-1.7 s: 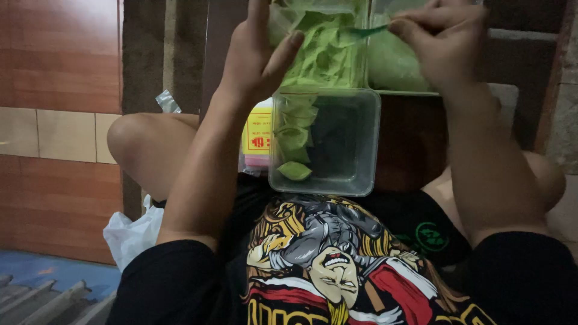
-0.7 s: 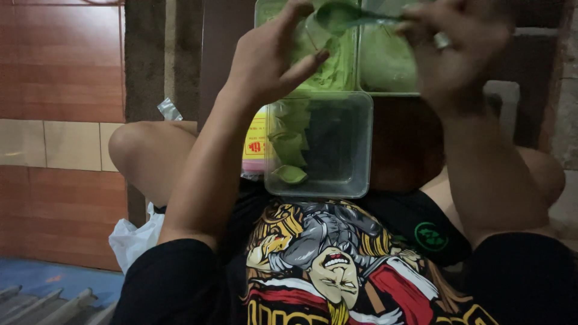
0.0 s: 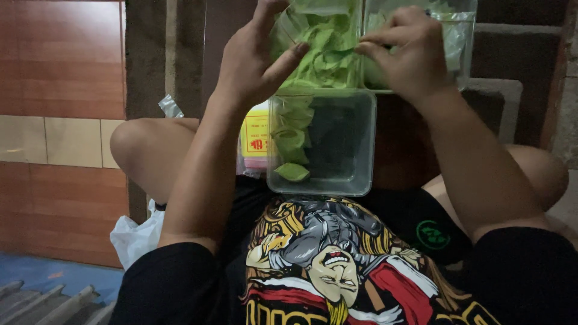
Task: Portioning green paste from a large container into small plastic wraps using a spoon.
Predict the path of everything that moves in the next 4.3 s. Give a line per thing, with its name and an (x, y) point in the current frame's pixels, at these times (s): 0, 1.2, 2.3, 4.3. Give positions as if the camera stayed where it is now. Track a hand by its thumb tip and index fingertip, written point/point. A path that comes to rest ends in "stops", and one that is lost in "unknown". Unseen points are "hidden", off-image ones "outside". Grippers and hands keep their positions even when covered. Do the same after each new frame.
green plastic spoon: (348, 51) (369, 8) (370, 13) (362, 20)
small clear zip bag: (289, 31) (303, 32) (308, 31) (313, 39)
left hand: (304, 48)/(287, 13) (317, 49)/(301, 11) (322, 52)/(302, 13) (330, 57)/(315, 17)
right hand: (354, 47)/(363, 39) outside/(410, 5) outside (388, 13)/(399, 12)

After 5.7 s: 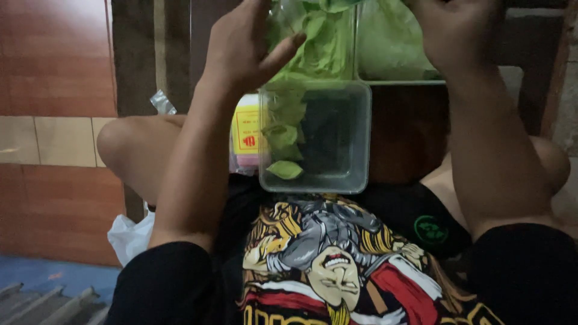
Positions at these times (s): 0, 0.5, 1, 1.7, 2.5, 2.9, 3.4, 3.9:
green plastic spoon: hidden (340, 20) (351, 22) (361, 24) (349, 10) (350, 2) (345, 10) (340, 24)
small clear zip bag: (285, 18) (308, 28) outside outside outside outside outside outside
left hand: (300, 38)/outside (327, 45)/outside (295, 10)/outside outside outside outside outside outside

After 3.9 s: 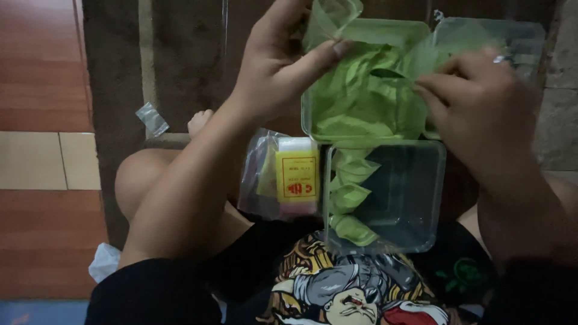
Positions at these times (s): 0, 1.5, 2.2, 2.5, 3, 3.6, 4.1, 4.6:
green plastic spoon: (400, 77) (350, 98) (393, 83) (423, 68) (427, 46) (395, 100) (418, 76) (423, 59)
small clear zip bag: (331, 20) (335, 21) (340, 33) (349, 47) (366, 58) (344, 46) (348, 47) (361, 62)
left hand: (342, 45)/(338, 7) (349, 45)/(342, 17) (359, 52)/(351, 8) (368, 71)/(362, 27) (372, 90)/(378, 32) (362, 68)/(348, 26) (368, 77)/(352, 20) (378, 95)/(378, 30)
right hand: (418, 86)/(421, 81) (382, 96)/(373, 88) (413, 78)/(417, 70) (472, 57)/(468, 67) (479, 45)/(495, 44) (415, 91)/(419, 90) (460, 68)/(460, 69) (466, 61)/(474, 60)

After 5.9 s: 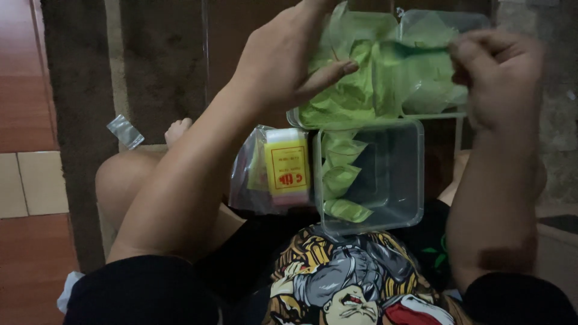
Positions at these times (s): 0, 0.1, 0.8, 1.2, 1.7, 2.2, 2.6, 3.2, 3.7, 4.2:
green plastic spoon: (417, 51) (422, 43) (432, 26) (382, 88) (397, 74) (410, 47) (430, 21) (386, 74) (422, 54) (387, 55)
small clear zip bag: (332, 38) (338, 46) (342, 43) (327, 33) (331, 40) (341, 54) (338, 44) (334, 45) (340, 54) (340, 56)
left hand: (353, 64)/outside (356, 70)/(342, 4) (342, 73)/(341, 20) (343, 64)/(330, 17) (353, 65)/(346, 10) (340, 77)/(339, 35) (345, 70)/(342, 13) (353, 68)/(341, 20) (355, 77)/(346, 28) (355, 80)/(348, 32)
right hand: (455, 43)/(452, 47) (469, 34)/(464, 37) (483, 31)/(485, 38) (392, 80)/(397, 80) (424, 60)/(426, 64) (455, 29)/(457, 37) (482, 28)/(478, 42) (409, 65)/(413, 65) (467, 48)/(461, 46) (411, 64)/(422, 54)

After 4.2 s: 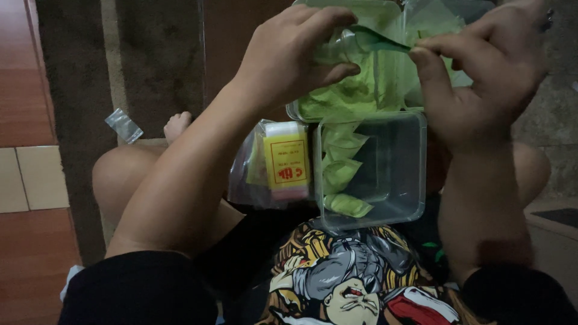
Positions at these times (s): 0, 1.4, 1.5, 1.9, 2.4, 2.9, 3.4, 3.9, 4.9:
green plastic spoon: (388, 43) (406, 50) (420, 41) (377, 48) (392, 64) (387, 71) (426, 27) (451, 11) (421, 44)
small clear zip bag: (340, 45) (340, 36) (342, 39) (341, 46) (340, 34) (337, 31) (345, 37) (357, 28) (353, 16)
left hand: (355, 70)/(348, 20) (348, 60)/(344, 15) (349, 63)/(345, 18) (351, 69)/(352, 20) (352, 56)/(348, 7) (355, 57)/outside (359, 63)/(356, 4) (364, 57)/outside (338, 49)/(332, 2)
right hand: (413, 53)/(425, 41) (440, 40)/(440, 42) (460, 29)/(456, 32) (406, 42)/(419, 42) (430, 53)/(436, 57) (411, 57)/(417, 59) (474, 12)/(479, 32) (501, 20)/(494, 30) (456, 30)/(457, 35)

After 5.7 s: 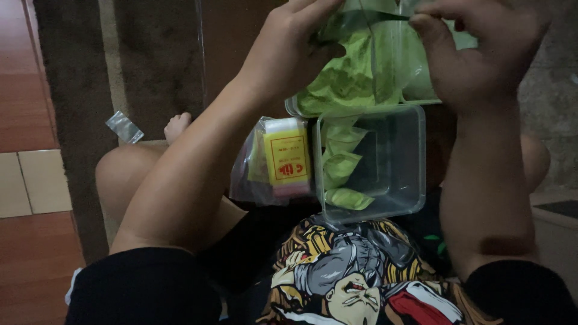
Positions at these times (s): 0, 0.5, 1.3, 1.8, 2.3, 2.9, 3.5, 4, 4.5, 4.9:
green plastic spoon: (384, 16) (393, 27) (405, 41) (402, 47) (401, 44) (400, 43) (400, 45) (396, 46) (393, 46) (391, 48)
small clear zip bag: (352, 20) (350, 15) (340, 13) (343, 13) (342, 23) (334, 18) (339, 18) (324, 12) (328, 19) (322, 19)
left hand: (340, 53)/outside (348, 48)/(330, 26) (344, 33)/(337, 14) (340, 24)/(338, 25) (335, 14)/(334, 34) outside/(321, 20) (330, 9)/(333, 1) (333, 20)/(341, 5) outside/(330, 11) (323, 18)/(322, 7)
right hand: (417, 3)/(435, 17) (558, 2)/outside (443, 38)/(449, 45) (435, 42)/(440, 48) (435, 40)/(442, 46) (438, 40)/(439, 50) (433, 42)/(440, 48) (430, 41)/(436, 51) (428, 41)/(430, 47) (425, 44)/(427, 47)

